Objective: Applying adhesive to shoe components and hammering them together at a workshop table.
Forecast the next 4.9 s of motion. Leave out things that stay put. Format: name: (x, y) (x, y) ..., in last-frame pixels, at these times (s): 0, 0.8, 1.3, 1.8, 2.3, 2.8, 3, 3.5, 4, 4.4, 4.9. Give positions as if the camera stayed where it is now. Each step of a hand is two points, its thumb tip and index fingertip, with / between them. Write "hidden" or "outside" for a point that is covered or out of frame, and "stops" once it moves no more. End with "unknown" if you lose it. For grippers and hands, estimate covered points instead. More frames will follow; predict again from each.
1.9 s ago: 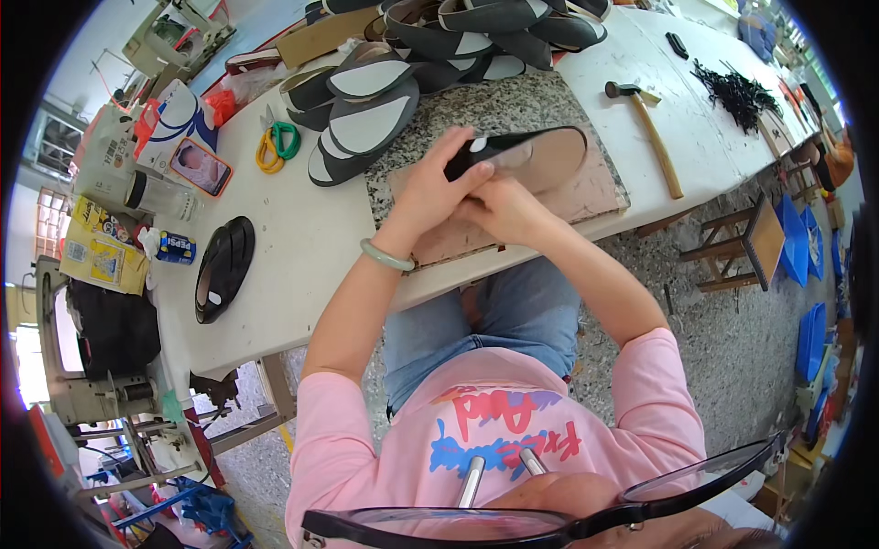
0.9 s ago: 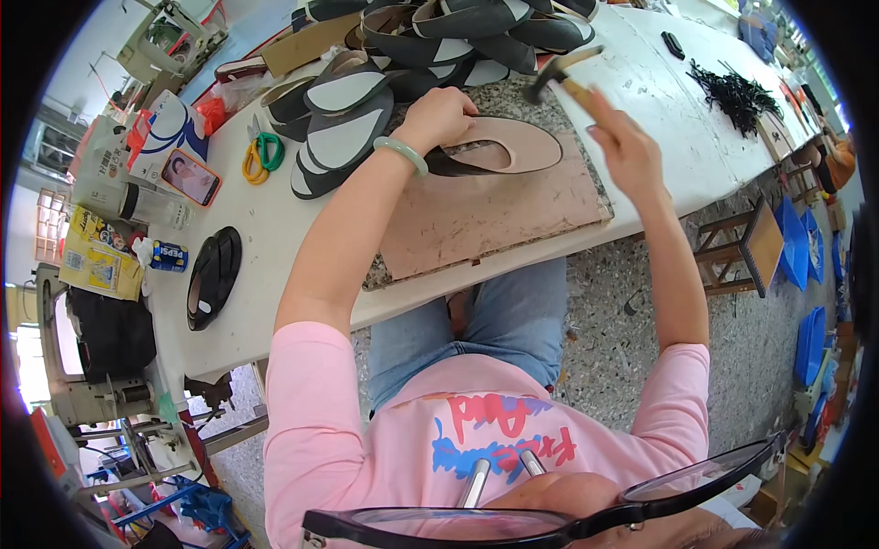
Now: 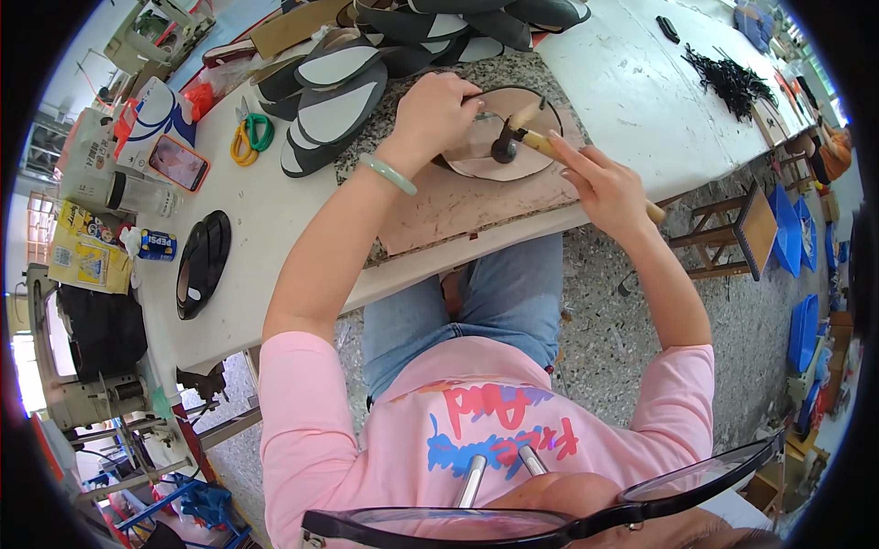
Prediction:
wooden-handled hammer: (563, 155) (478, 158) (429, 175) (386, 191) (383, 205) (584, 70) (628, 84) (640, 116) stops
glossy black shoe upper with beige lining: (488, 135) (407, 151) (351, 186) (339, 195) (348, 196) (147, 327) (192, 269) stops
black and gray shoe upper with beige lining: (339, 63) (339, 63) (339, 63) (339, 63) (339, 63) (339, 63) (339, 63) (339, 63) (340, 63) (364, 67) outside
nested stack of gray and white shoe uppers: (334, 121) (334, 121) (334, 121) (334, 121) (334, 121) (334, 121) (334, 121) (334, 121) (334, 121) (333, 120) (315, 107)
left hand: (478, 102)/(476, 94) (383, 184)/(373, 166) (337, 223)/(322, 213) (336, 230)/(304, 224) (330, 235)/(323, 229) (155, 323)/(147, 320) (199, 268)/(184, 261) (257, 179)/(238, 164) (313, 150)/(327, 121) (322, 85)/(319, 76) (289, 97)/(281, 86)
right hand: (572, 174)/(553, 135) (501, 176)/(469, 141) (471, 182)/(425, 157) (437, 194)/(387, 173) (437, 209)/(390, 184) (609, 104)/(615, 71) (637, 98)/(646, 89) (464, 72)/(462, 49) (309, 65)/(331, 34) (325, 33)/(351, 27) outside

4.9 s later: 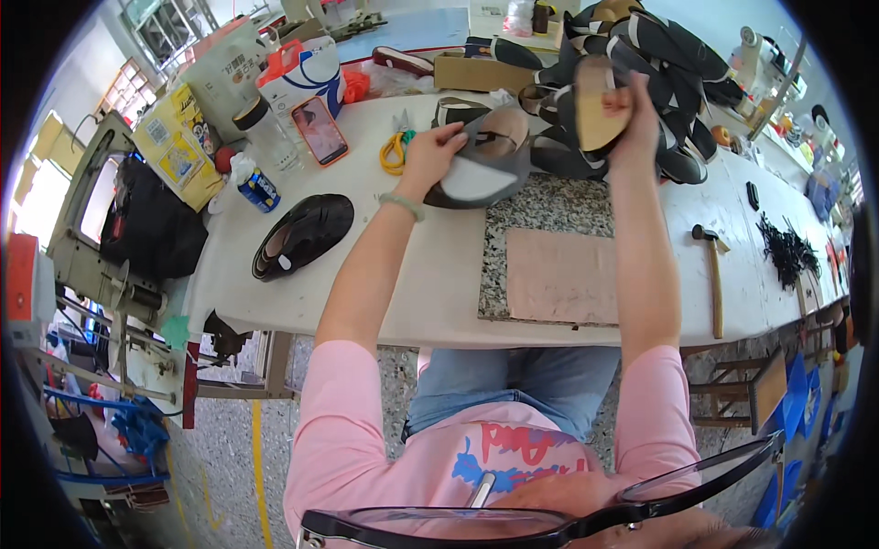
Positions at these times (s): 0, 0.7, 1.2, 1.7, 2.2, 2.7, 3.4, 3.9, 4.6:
black and gray shoe upper with beige lining: (602, 104) (621, 283) (634, 290) (601, 259) (643, 236) (621, 256) (638, 301) (609, 251) (616, 253)
left hand: (466, 140)/(460, 126) (602, 250)/(590, 235) (597, 261)/(597, 255) (587, 197)/(597, 200) (621, 238)/(631, 232) (574, 233)/(602, 231) (637, 322)/(626, 292) (582, 283)/(579, 272) (588, 284)/(583, 275)
right hand: (636, 79)/(629, 83) (613, 287)/(609, 270) (606, 265)/(599, 249) (638, 264)/(624, 248) (689, 252)/(676, 233) (614, 279)/(621, 258) (646, 311)/(648, 296) (601, 293)/(610, 281) (605, 288)/(613, 282)

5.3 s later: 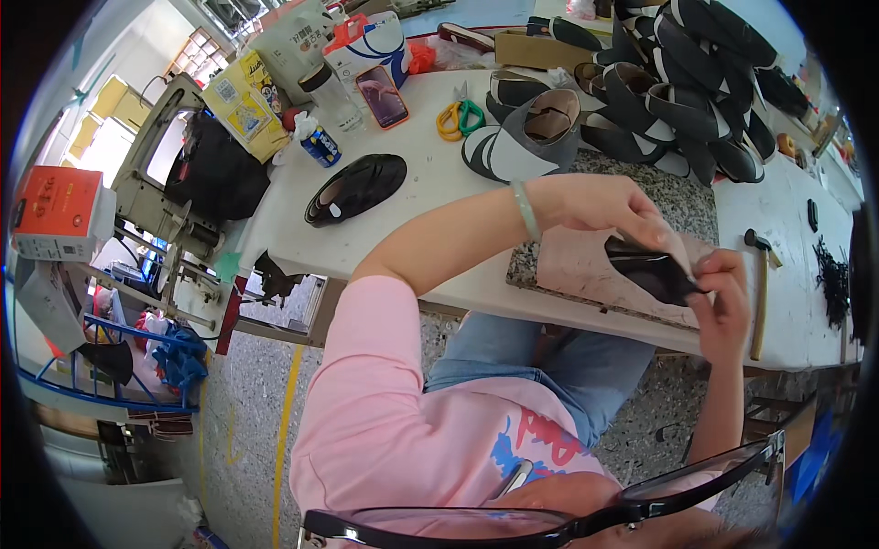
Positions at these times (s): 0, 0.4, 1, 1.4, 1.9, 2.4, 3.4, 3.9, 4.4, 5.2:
black and gray shoe upper with beige lining: (655, 268) (665, 231) (643, 217) (639, 221) (624, 211) (608, 208) (633, 247) (659, 267) (644, 264) (635, 249)
left hand: (661, 251)/(661, 258) (629, 255)/(642, 259) (628, 257)/(621, 248) (616, 244)/(609, 234) (609, 242)/(600, 231) (589, 231)/(584, 222) (689, 167)/(689, 146) (652, 298)/(631, 278) (631, 253)/(635, 245) (593, 237)/(585, 232)
right hand: (684, 302)/(692, 287) (685, 304)/(679, 298) (654, 289)/(648, 279) (647, 283)/(640, 275) (635, 268)/(621, 258) (624, 265)/(612, 261) (672, 259)/(663, 248) (668, 279)/(668, 269) (667, 262)/(666, 258) (681, 274)/(689, 278)

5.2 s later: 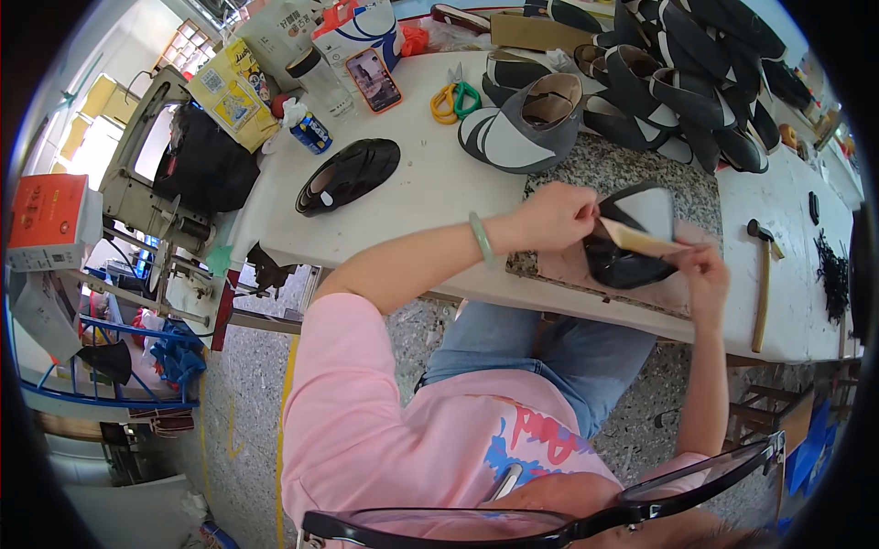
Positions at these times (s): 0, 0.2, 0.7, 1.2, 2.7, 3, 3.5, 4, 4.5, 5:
black and gray shoe upper with beige lining: (633, 236) (619, 245) (618, 249) (617, 261) (620, 261) (617, 258) (609, 262) (608, 268) (607, 258) (604, 266)
left hand: (591, 224)/(582, 219) (599, 225)/(599, 216) (617, 240)/(634, 204) (629, 250)/(627, 237) (630, 239)/(620, 222) (623, 234)/(609, 218) (612, 253)/(607, 235) (618, 242)/(608, 225) (593, 237)/(584, 223) (583, 233)/(582, 226)
right hand: (680, 260)/(688, 265) (652, 261)/(660, 246) (633, 261)/(647, 245) (638, 263)/(655, 269) (641, 295)/(639, 269) (640, 273)/(634, 254) (636, 278)/(634, 261) (639, 280)/(631, 259) (627, 271)/(617, 253) (611, 265)/(605, 251)

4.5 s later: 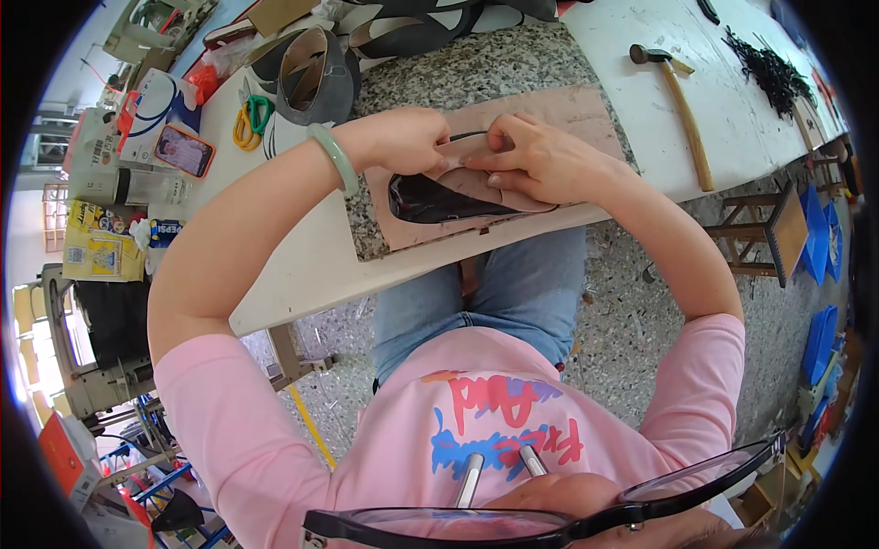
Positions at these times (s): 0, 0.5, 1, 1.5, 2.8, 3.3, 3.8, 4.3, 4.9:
black and gray shoe upper with beige lining: (470, 181) (470, 191) (464, 202) (467, 190) (531, 137) (485, 132) (483, 121) (463, 122) (516, 149)
left hand: (441, 167)/(428, 156) (426, 171)/(425, 162) (420, 175)/(419, 157) (401, 176)/(395, 144) (452, 117)/(454, 94) (442, 111)/(457, 107) (465, 147)/(466, 150) (441, 166)/(461, 153) (471, 149)/(466, 106)
right hand: (499, 183)/(477, 170) (476, 187)/(461, 176) (466, 206)/(453, 185) (463, 198)/(429, 192) (473, 114)/(460, 97) (529, 71)/(466, 48) (493, 132)/(479, 122) (490, 150)/(486, 151) (464, 179)/(450, 150)

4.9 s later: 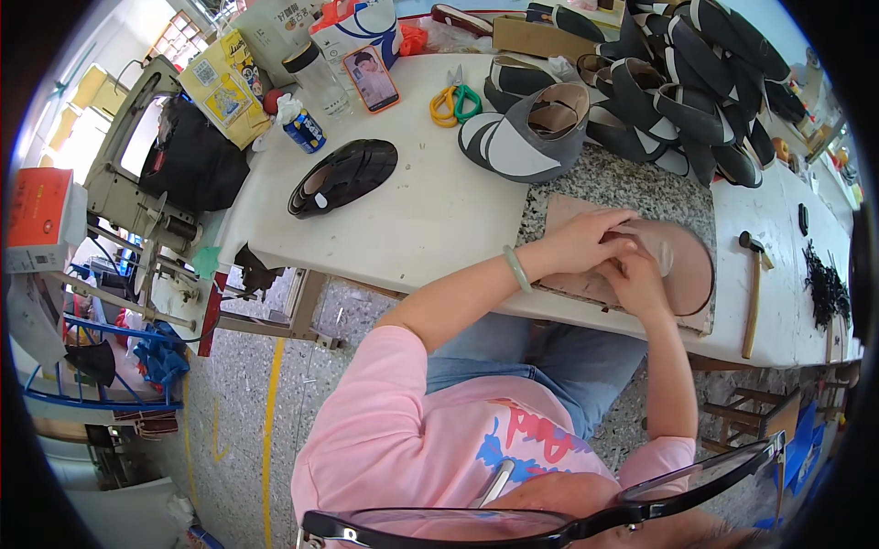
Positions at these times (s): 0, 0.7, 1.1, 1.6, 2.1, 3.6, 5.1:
wooden-handled hammer: (755, 287) (755, 287) (755, 287) (758, 261) (718, 276) (671, 288) (580, 257)
black and gray shoe upper with beige lining: (651, 265) (649, 274) (653, 262) (638, 242) (649, 243) (657, 257) (520, 225)
left hand: (626, 247)/(636, 216) (609, 253)/(623, 232) (644, 229)/(641, 220) (642, 217)/(643, 204) (647, 217)/(647, 205) (625, 237)/(634, 226) (494, 242)/(477, 226)
right hand: (603, 265)/(604, 239) (596, 329)/(607, 271) (638, 343)/(640, 298) (748, 266)/(756, 267) (703, 288)/(713, 253) (667, 304)/(671, 265) (590, 275)/(573, 235)

